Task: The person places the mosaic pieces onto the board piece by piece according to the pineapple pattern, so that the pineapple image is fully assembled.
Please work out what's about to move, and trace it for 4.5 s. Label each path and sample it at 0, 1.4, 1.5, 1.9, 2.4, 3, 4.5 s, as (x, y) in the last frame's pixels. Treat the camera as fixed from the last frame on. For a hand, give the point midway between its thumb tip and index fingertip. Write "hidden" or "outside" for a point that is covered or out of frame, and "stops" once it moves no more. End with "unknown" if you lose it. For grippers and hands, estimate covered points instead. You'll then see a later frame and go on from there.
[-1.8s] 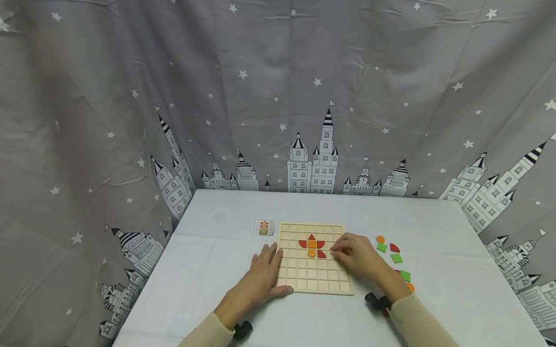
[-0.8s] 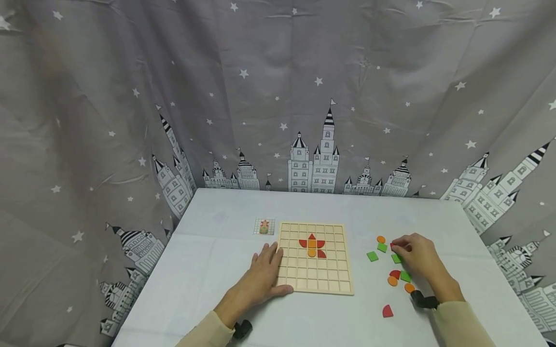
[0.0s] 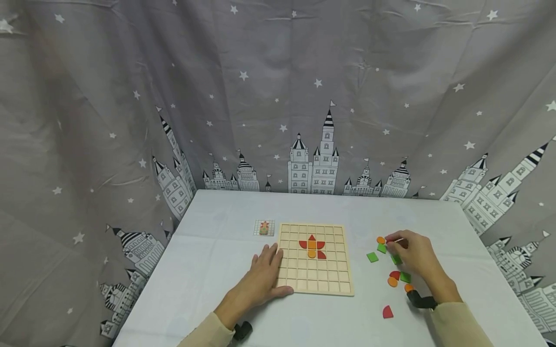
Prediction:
red quarter-circle piece: (388, 241) (302, 243) (301, 245) (301, 251) stops
right hand: (374, 243) (294, 245) (292, 246) (290, 248) (290, 251) (290, 254) (328, 251)

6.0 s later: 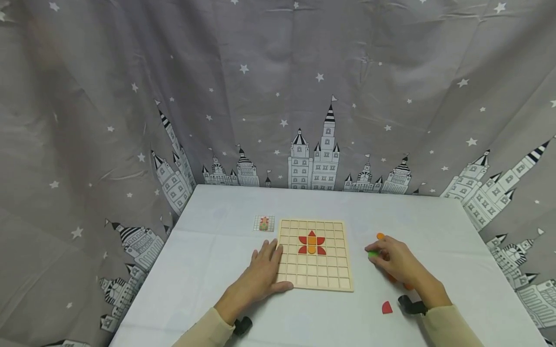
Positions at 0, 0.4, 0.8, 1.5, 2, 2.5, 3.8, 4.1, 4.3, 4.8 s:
green square piece: (373, 254) (369, 252) (358, 251) (330, 256) (316, 261) (314, 260) stops
right hand: (356, 255) (353, 253) (345, 253) (320, 256) (306, 262) (303, 262) (299, 261) (307, 261) (322, 262) (368, 276)

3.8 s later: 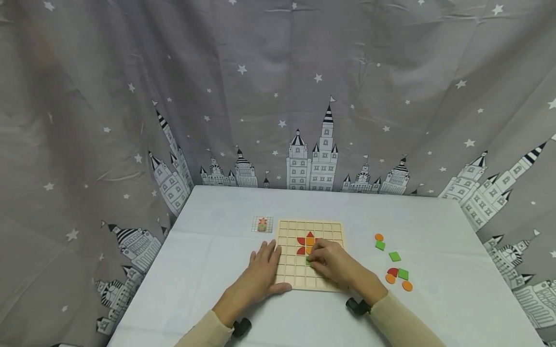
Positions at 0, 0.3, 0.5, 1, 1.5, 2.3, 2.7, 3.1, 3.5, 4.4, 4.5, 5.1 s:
orange round piece: (390, 279) (390, 279) (390, 279) (390, 279) (390, 280) (388, 279) (381, 275) (369, 268) (350, 263) (322, 261) stops
right hand: (298, 262) (305, 262) (320, 263) (366, 277) (375, 283) (374, 280) (367, 277) (355, 269) (337, 264) (309, 264) stops

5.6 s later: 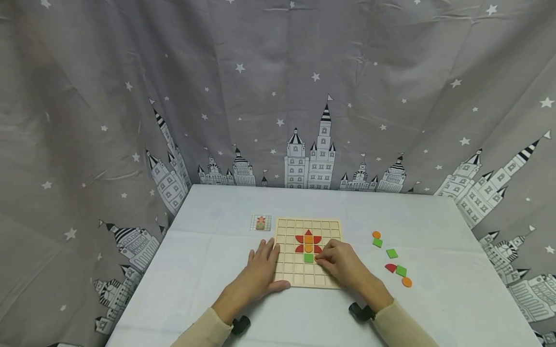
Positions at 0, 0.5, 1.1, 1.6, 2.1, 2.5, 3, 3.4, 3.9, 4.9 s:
orange round piece: (376, 234) (376, 234) (376, 235) (376, 235) (375, 236) (374, 236) (366, 238) (350, 243) (319, 252) (300, 257)
right hand: (305, 261) (313, 256) (345, 236) (360, 234) (362, 236) (362, 236) (354, 238) (339, 243) (308, 252) (289, 261)

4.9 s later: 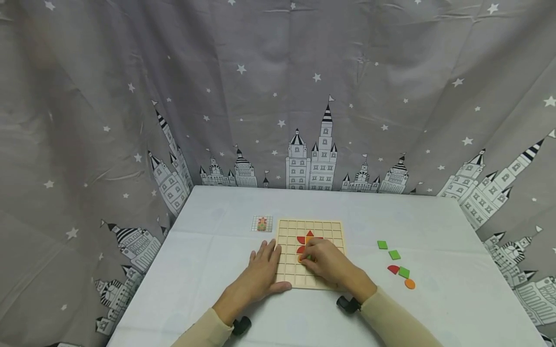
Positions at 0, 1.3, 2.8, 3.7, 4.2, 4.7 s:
orange round piece: (410, 283) (410, 283) (410, 282) (376, 264) (335, 269) (316, 269)
right hand: (290, 262) (302, 258) (400, 282) (365, 266) (324, 270) (303, 271)

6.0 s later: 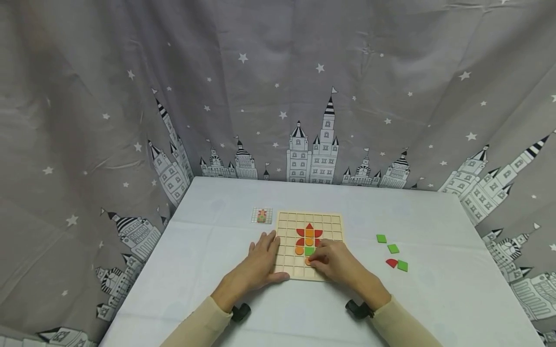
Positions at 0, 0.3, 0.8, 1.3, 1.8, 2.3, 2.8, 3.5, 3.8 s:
green square piece: (381, 238) (381, 238) (381, 238) (381, 238) (381, 239) (379, 239) (368, 244) (344, 256) (334, 259)
right hand: (299, 263) (317, 252) (352, 240) (367, 240) (369, 241) (367, 241) (357, 244) (335, 257) (325, 262)

